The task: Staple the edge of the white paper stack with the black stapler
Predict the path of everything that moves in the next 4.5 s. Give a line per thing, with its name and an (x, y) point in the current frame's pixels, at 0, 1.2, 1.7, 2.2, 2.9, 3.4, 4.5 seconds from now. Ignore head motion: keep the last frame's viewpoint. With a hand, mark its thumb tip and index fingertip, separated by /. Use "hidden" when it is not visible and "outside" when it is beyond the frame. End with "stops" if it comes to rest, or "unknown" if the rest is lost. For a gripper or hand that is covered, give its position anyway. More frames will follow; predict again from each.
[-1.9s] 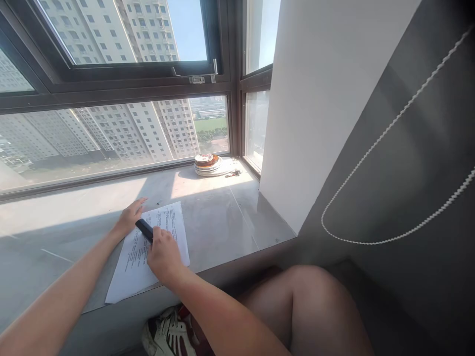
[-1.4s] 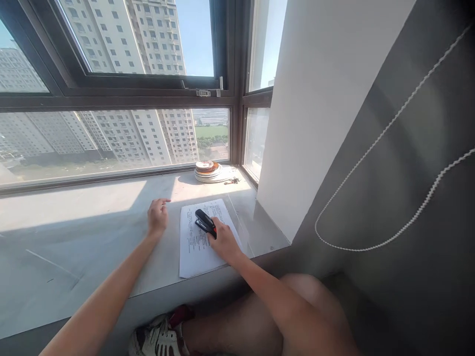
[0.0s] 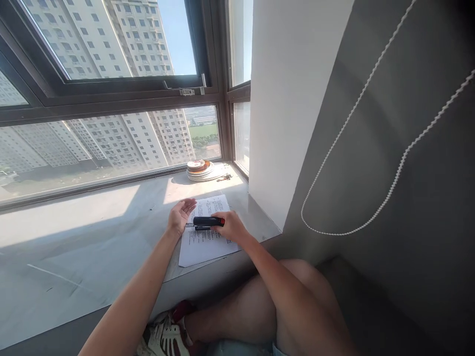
left hand: (186, 201)/(190, 200) (201, 210)/(200, 210) (208, 222)/(205, 222) (164, 204)/(164, 203) (158, 211)/(162, 210) (164, 204)/(169, 203) (199, 223)/(199, 222)
right hand: (211, 227)/(208, 218) (206, 223)/(202, 210) (206, 222)/(198, 221) (244, 202)/(239, 203) (235, 194)/(233, 193) (232, 203)/(231, 204) (209, 227)/(210, 219)

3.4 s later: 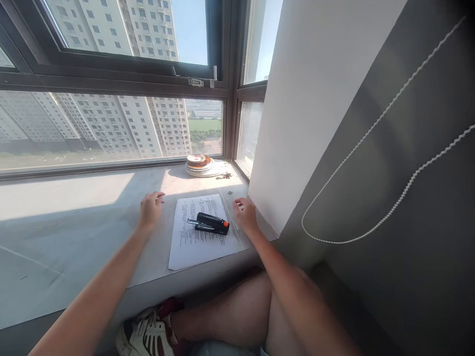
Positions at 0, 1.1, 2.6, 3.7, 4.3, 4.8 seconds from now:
black stapler: (212, 223) (209, 222) (203, 231) (241, 223) (239, 222) (238, 218)
white printed paper stack: (202, 230) (202, 230) (202, 230) (198, 236) (205, 242) (199, 241)
left hand: (161, 198)/(165, 196) (197, 221)/(197, 220) (197, 231)/(196, 223) (216, 256)/(225, 238) (225, 243)/(230, 231) (222, 244)/(229, 229)
right hand: (232, 204)/(230, 204) (207, 225)/(207, 217) (200, 236)/(201, 224) (238, 228)/(231, 219) (227, 211)/(234, 221) (228, 208)/(231, 213)

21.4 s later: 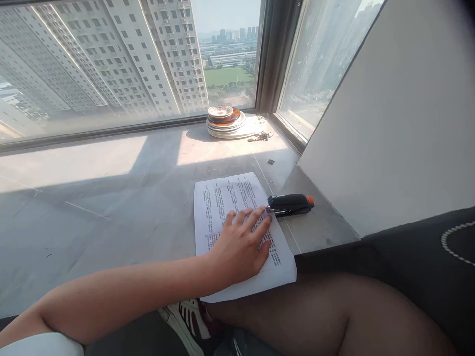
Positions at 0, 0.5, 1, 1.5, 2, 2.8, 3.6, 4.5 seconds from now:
black stapler: (290, 205) (290, 205) (288, 202) (280, 205) stops
white printed paper stack: (240, 232) (240, 232) (231, 238) (228, 233) stops

